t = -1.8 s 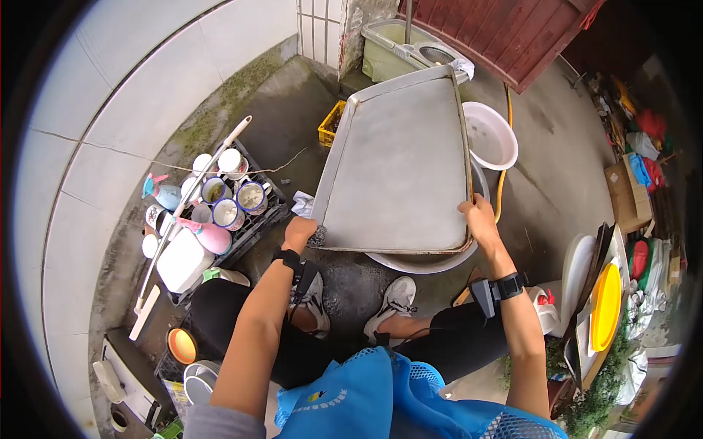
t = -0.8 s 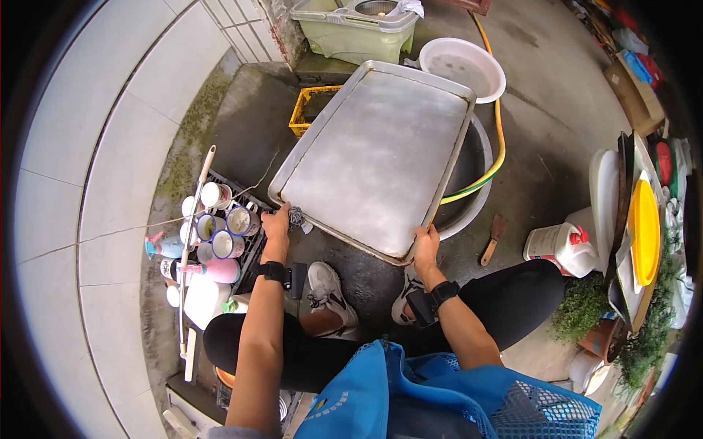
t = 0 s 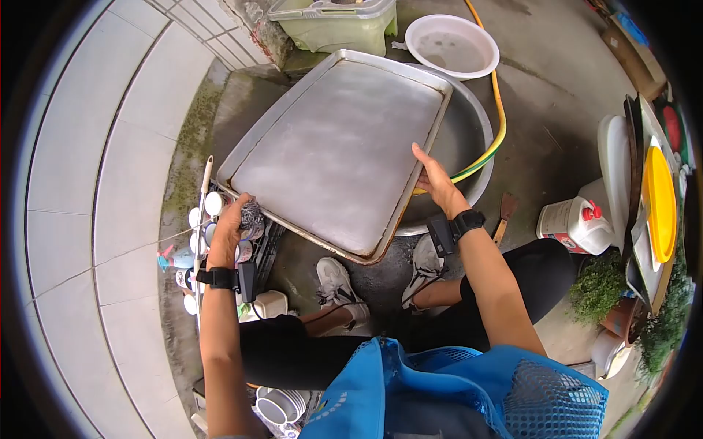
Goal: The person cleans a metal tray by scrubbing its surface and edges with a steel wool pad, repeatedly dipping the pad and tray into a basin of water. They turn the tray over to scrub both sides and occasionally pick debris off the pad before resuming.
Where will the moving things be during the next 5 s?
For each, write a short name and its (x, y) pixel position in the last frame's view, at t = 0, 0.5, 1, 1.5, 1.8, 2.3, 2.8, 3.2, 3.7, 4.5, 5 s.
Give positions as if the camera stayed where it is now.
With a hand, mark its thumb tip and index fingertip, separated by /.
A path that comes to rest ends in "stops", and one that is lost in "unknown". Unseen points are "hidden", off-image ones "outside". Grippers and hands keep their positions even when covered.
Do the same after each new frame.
metal baking tray: (338, 154) (303, 174) (332, 172) (374, 146) (379, 132) (365, 137) (332, 144) (309, 151) (289, 139) (287, 122) (335, 141)
steel wool pad: (250, 215) (202, 224) (245, 238) (294, 226) (299, 212) (283, 210) (239, 215) (213, 186) (175, 152) (154, 162) (230, 215)
left hand: (248, 193)/(253, 199) (201, 196)/(207, 203) (244, 220)/(249, 224) (296, 210)/(298, 212) (301, 194)/(304, 197) (284, 193)/(287, 195) (238, 193)/(242, 196) (213, 160)/(218, 168) (180, 117)/(182, 126) (159, 113)/(163, 117) (233, 193)/(238, 198)
right hand: (412, 149)/(405, 161) (378, 193)/(373, 199) (405, 193)/(405, 195) (441, 166)/(443, 164) (445, 157)/(446, 154) (431, 156)/(432, 158) (405, 166)/(403, 174) (391, 175)/(388, 180) (367, 175)/(360, 177) (367, 172)/(363, 175) (419, 152)/(420, 162)

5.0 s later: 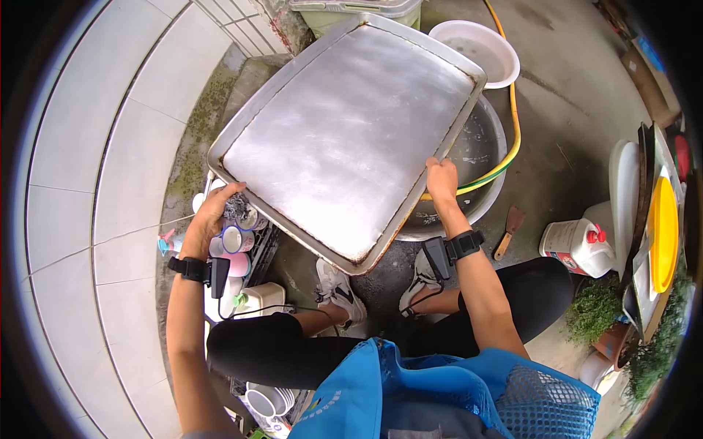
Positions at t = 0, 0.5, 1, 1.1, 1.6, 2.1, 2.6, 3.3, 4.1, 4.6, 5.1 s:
metal baking tray: (349, 140) (379, 151) stops
steel wool pad: (235, 206) (297, 213) (298, 215) (295, 201) (302, 125) (317, 184) (327, 172) (319, 201) (337, 189) (342, 188) (348, 182)
left hand: (241, 184)/(245, 189) (298, 197)/(302, 202) (294, 199)/(296, 205) (285, 189)/(286, 192) (277, 101)/(298, 100) (283, 169)/(308, 154) (299, 189)/(303, 172) (288, 181)/(303, 169) (294, 180)/(312, 173) (292, 178)/(308, 171) (280, 172)/(291, 167)
right hand: (432, 159)/(433, 169) (444, 169)/(448, 176) (456, 153)/(474, 154) (460, 132)/(475, 129) (290, 117)/(311, 99) (312, 166)/(313, 156) (331, 172)/(325, 144) (324, 200)/(310, 177) (343, 181)/(324, 169) (346, 177)/(325, 170) (346, 170)/(334, 164)

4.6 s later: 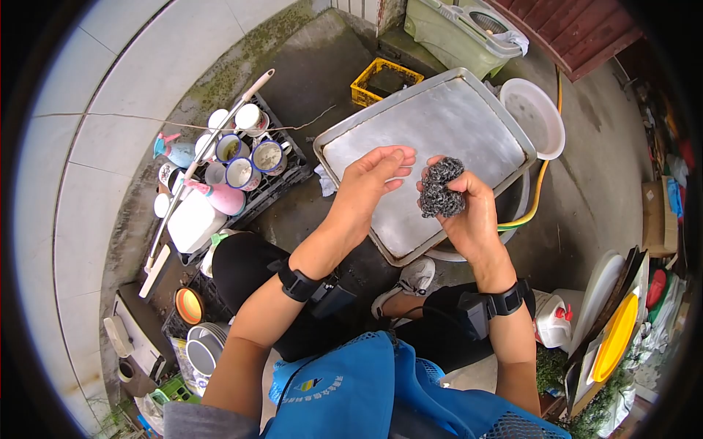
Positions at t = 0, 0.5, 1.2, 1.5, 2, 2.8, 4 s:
steel wool pad: (442, 188) (447, 185) (438, 187) (435, 186) (439, 183) (447, 180) (443, 153)
left hand: (402, 152)/(411, 153) (389, 140)/(395, 140) (404, 162)/(404, 119) (405, 165)/(407, 124) (411, 163)/(409, 130) (404, 159)/(404, 125) (370, 145)/(374, 142)
right hand: (452, 182)/(432, 163) (455, 175)/(439, 162) (424, 172)/(424, 163) (421, 170)/(424, 159) unknown

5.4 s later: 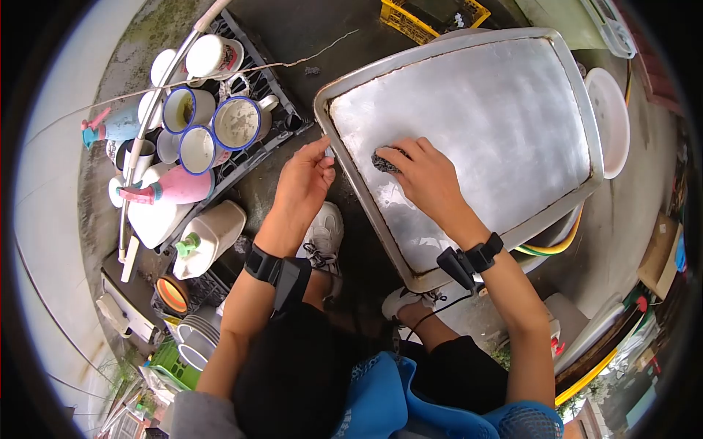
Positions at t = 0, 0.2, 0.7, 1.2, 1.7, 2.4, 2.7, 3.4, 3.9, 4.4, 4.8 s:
steel wool pad: (384, 160) (371, 171) (378, 172) (379, 173) (527, 156) (545, 152) (496, 190) (541, 203) (546, 221) (472, 184) (477, 131)
left hand: (323, 140)/(323, 142) (333, 143)/(332, 153) (333, 141)/(336, 150) (333, 141)/(336, 148) (334, 144)/(335, 146) (334, 142)/(335, 146) (315, 128)/(314, 140) (542, 220)/(548, 184) (543, 235)/(562, 216) (479, 187)/(479, 166) (481, 134)/(481, 112)
right hand: (400, 169)/(385, 153) (392, 183)/(373, 174) (388, 193)/(374, 185) (391, 195)/(375, 189) (522, 163)/(528, 146) (540, 165)/(542, 151) (495, 200)/(498, 180) (557, 213)/(542, 188) (565, 234)/(539, 208) (564, 237)/(554, 236) (550, 235)/(557, 232)

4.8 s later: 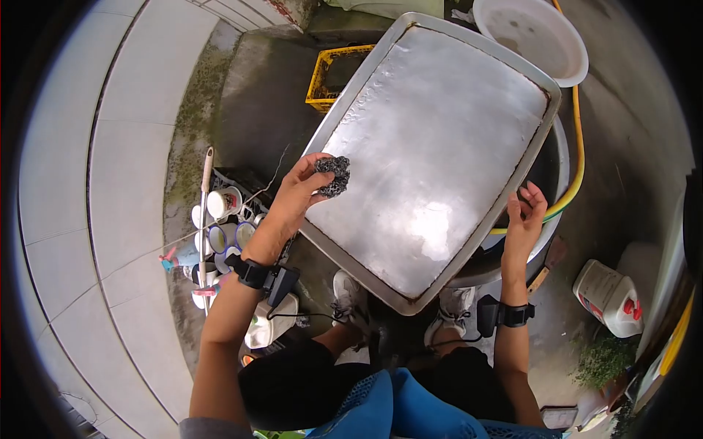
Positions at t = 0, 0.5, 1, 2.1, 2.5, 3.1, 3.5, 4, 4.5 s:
steel wool pad: (333, 176) (321, 170) (314, 154) (341, 224) (339, 218) (319, 220) (272, 212) (306, 245) (310, 219)
left hand: (331, 176)/(332, 160) (316, 168)/(320, 156) (313, 151)/(314, 142) (334, 218)/(340, 209) (335, 214)/(338, 204) (314, 214)/(318, 204) (258, 207)/(272, 188) (296, 236)/(309, 225) (309, 199)/(318, 202)
right hand: (511, 196)/(526, 186) (477, 213)/(481, 208) (468, 230)/(477, 221) (533, 180)/(537, 180) (527, 178)/(534, 174) (563, 115)/(544, 114) unknown

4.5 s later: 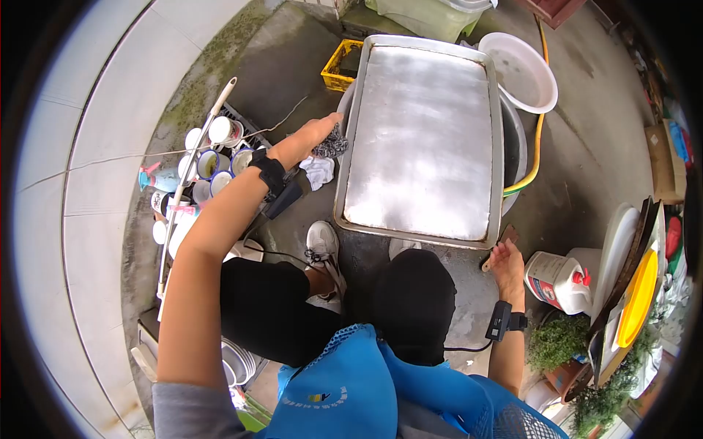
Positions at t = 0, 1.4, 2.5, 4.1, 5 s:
metal baking tray: (420, 140) (429, 159) stops
steel wool pad: (332, 143) (386, 204) (351, 107) (372, 138) (379, 153)
left hand: (341, 123)/(340, 133) (398, 184)/(390, 192) (352, 110)/(357, 99) (370, 142)/(377, 139) (369, 143)/(377, 142)
right hand: (509, 239)/(504, 241) (546, 187)/(544, 198) (408, 202)/(404, 181) stops

